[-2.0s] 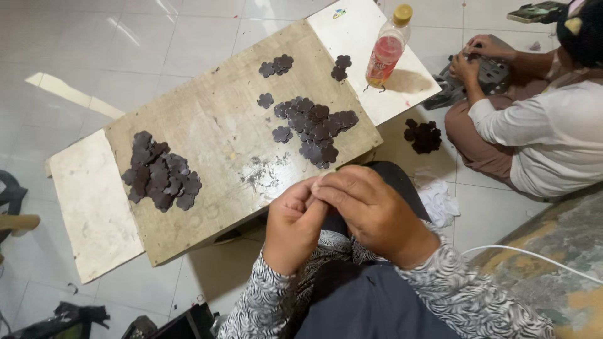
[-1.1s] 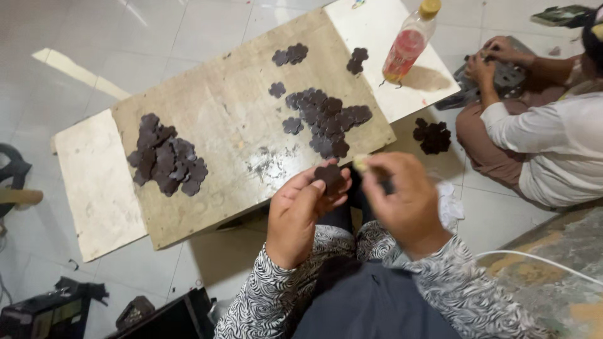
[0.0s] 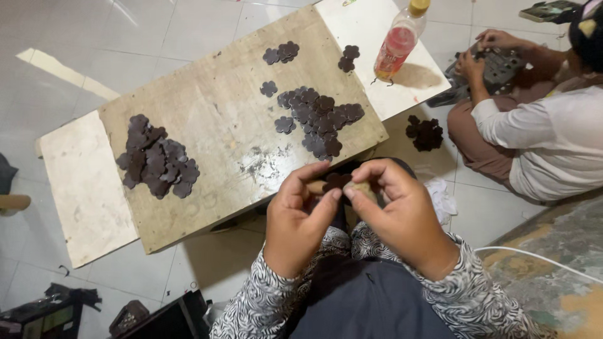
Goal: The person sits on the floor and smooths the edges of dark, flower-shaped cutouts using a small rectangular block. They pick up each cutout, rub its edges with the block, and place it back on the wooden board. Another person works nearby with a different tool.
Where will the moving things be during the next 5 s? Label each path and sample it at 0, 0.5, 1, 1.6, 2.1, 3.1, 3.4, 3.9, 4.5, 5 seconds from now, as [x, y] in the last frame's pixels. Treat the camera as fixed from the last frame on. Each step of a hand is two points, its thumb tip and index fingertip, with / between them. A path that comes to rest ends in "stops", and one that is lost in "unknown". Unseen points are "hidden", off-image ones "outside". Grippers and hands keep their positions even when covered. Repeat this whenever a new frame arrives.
small beige rubbing block: [361, 192] [329, 174] [329, 177] [347, 168] [348, 169] [333, 176] [347, 164] [325, 182] [328, 178] [331, 175]
dark brown flower cutout: [336, 183] hidden hidden [325, 180] [324, 178] [329, 180] [331, 181] [323, 170] [327, 171] [320, 174]
left hand: [335, 192]/[327, 163] [332, 187]/[336, 163] [333, 198]/[321, 152] [308, 184]/[312, 153] [309, 182]/[306, 153] [327, 194]/[313, 151] [320, 192]/[306, 151] [310, 178]/[301, 143] [310, 181]/[302, 153] [306, 173]/[297, 147]
right hand: [350, 195]/[353, 178] [346, 193]/[341, 180] [349, 197]/[330, 185] [352, 181]/[351, 167] [351, 186]/[355, 175] [346, 187]/[344, 175] [353, 177]/[351, 165] [333, 201]/[326, 188] [327, 210]/[321, 196] [341, 193]/[343, 182]

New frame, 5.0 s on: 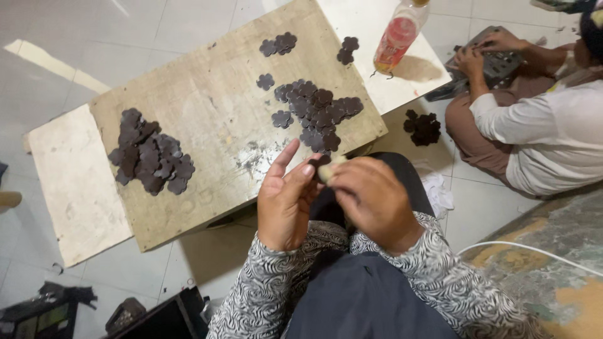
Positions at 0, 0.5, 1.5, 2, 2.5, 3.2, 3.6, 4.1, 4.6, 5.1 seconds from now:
small beige rubbing block: [331, 169] [322, 177] [327, 173] [342, 161] [346, 169] [349, 177] [317, 179] [325, 178] [337, 171] [341, 165]
dark brown flower cutout: [319, 168] [324, 165] [323, 173] [323, 177] [318, 174] [331, 177] stops
left hand: [306, 167]/[296, 140] [296, 167]/[329, 152] [326, 186]/[328, 154] [311, 179]/[314, 151] [305, 178]/[305, 147] [330, 187]/[325, 152] [327, 190]/[336, 175] [313, 180]/[332, 166] [306, 179]/[321, 166] [313, 178]/[326, 163]
right hand: [341, 188]/[343, 177] [330, 195]/[324, 182] [346, 189]/[331, 177] [349, 178]/[344, 164] [346, 188]/[348, 178] [345, 181]/[341, 166] [334, 192]/[329, 179] [339, 189]/[331, 174] [343, 180]/[340, 169] [350, 171]/[348, 159]

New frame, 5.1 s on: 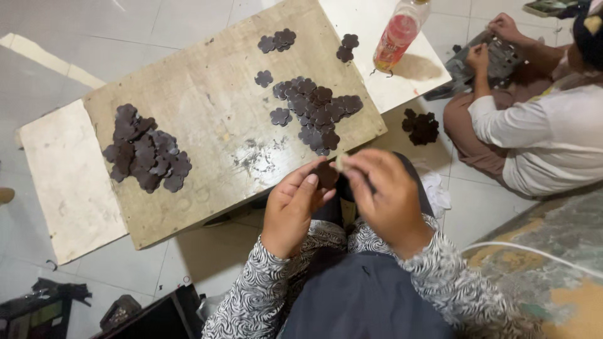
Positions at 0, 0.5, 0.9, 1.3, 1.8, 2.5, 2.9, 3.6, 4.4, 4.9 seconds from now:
small beige rubbing block: [340, 163] [327, 175] [324, 178] [324, 178] [324, 178] [345, 160] [362, 162] [379, 169] [385, 166] [374, 163]
dark brown flower cutout: [325, 175] [328, 172] [331, 170] [324, 173] [321, 172] [330, 178] [309, 166] hidden hidden hidden
dark brown flower cutout: [280, 117] [280, 117] [280, 117] [280, 117] [280, 117] [280, 117] [280, 117] [280, 117] [277, 122] [291, 150]
left hand: [311, 177]/[324, 161] [325, 187]/[328, 159] [327, 191]/[334, 164] [307, 177]/[324, 162] [306, 174]/[324, 163] [324, 187]/[333, 165] [301, 173]/[305, 162] [195, 167]/[133, 179] [283, 126]/[268, 117] [289, 151]/[285, 149]
right hand: [349, 170]/[348, 157] [337, 184]/[338, 170] [339, 184]/[335, 171] [326, 204]/[317, 188] [335, 188]/[331, 175] [346, 166]/[347, 156] [366, 168]/[367, 158] [384, 166]/[382, 160] [395, 159]/[390, 157] [377, 164]/[379, 157]

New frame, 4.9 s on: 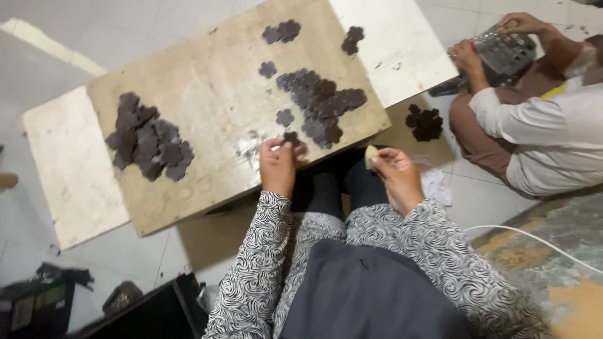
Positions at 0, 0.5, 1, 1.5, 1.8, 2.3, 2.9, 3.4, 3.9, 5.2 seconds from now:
small beige rubbing block: [372, 156] [352, 163] [316, 174] [319, 174] [325, 170] [321, 177] [331, 159] [329, 169] [336, 178] [321, 173]
dark brown flower cutout: [291, 140] [306, 171] [312, 168] [317, 163] [314, 163] [316, 165] stops
left hand: [288, 142]/[285, 139] [313, 168]/[324, 159] [321, 173]/[332, 162] [312, 172]/[327, 159] [308, 172]/[323, 156] [310, 169]/[326, 157] [310, 175]/[324, 163] [318, 176]/[332, 166] [321, 181]/[326, 168] [312, 180]/[328, 162]
right hand: [375, 157]/[378, 150] [324, 173]/[310, 159] [330, 172]/[323, 161] [328, 187]/[320, 172] [335, 188]/[329, 175] [326, 197]/[320, 183] [342, 169]/[333, 156] [338, 180]/[334, 160] [339, 176]/[333, 168] [333, 183]/[326, 168]

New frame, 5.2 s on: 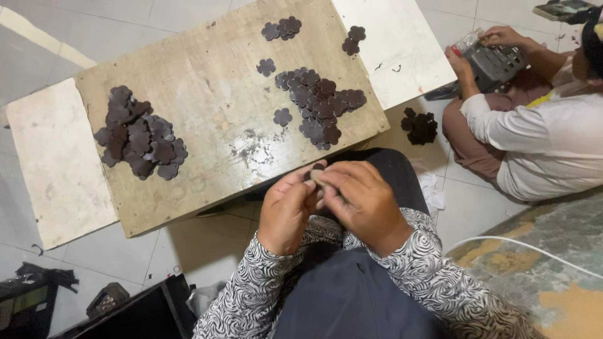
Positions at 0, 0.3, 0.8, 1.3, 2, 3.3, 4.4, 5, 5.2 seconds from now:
small beige rubbing block: [318, 175] [317, 183] [332, 161] [331, 180] [310, 183] [326, 168] [307, 194] [318, 177] [335, 166]
dark brown flower cutout: [316, 169] [315, 170] [321, 180] hidden hidden [320, 182] [307, 175] [319, 177] [322, 177]
left hand: [308, 182]/[324, 163] [306, 178]/[320, 158] [312, 184]/[326, 170] [320, 191]/[327, 173] [320, 190]/[329, 170] [312, 184]/[326, 169] [290, 168]/[310, 157] [304, 178]/[322, 164] [314, 181]/[325, 163]
right hand: [330, 186]/[323, 170] [329, 193]/[323, 179] [338, 174]/[330, 160] [337, 187]/[331, 173] [322, 202]/[312, 188] [336, 179]/[326, 163] [319, 206]/[310, 194] [328, 186]/[326, 174] [342, 175]/[339, 163]

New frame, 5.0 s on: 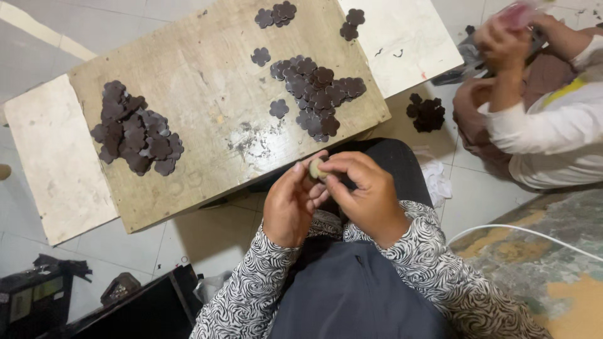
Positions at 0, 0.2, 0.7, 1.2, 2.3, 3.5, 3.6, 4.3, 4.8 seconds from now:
small beige rubbing block: [318, 169] [334, 157] [332, 157] [339, 155] [316, 181] [305, 172] [312, 165] [347, 158] [334, 180]
dark brown flower cutout: [319, 168] [323, 168] [322, 172] [314, 170] [311, 168] hidden hidden [311, 177] [307, 176]
left hand: [303, 169]/[322, 154] [314, 173]/[325, 154] [312, 179]/[324, 165] [305, 177]/[317, 164] [305, 173]/[318, 157] [311, 176]/[322, 162] [311, 178]/[322, 162] [307, 177]/[313, 164] [315, 179]/[315, 162]
right hand: [328, 177]/[325, 165] [342, 166]/[338, 153] [349, 166]/[332, 151] [344, 168]/[339, 153] [318, 199]/[315, 187] [320, 186]/[311, 173] [324, 183]/[313, 168] [353, 166]/[350, 145] [339, 178]/[338, 171]

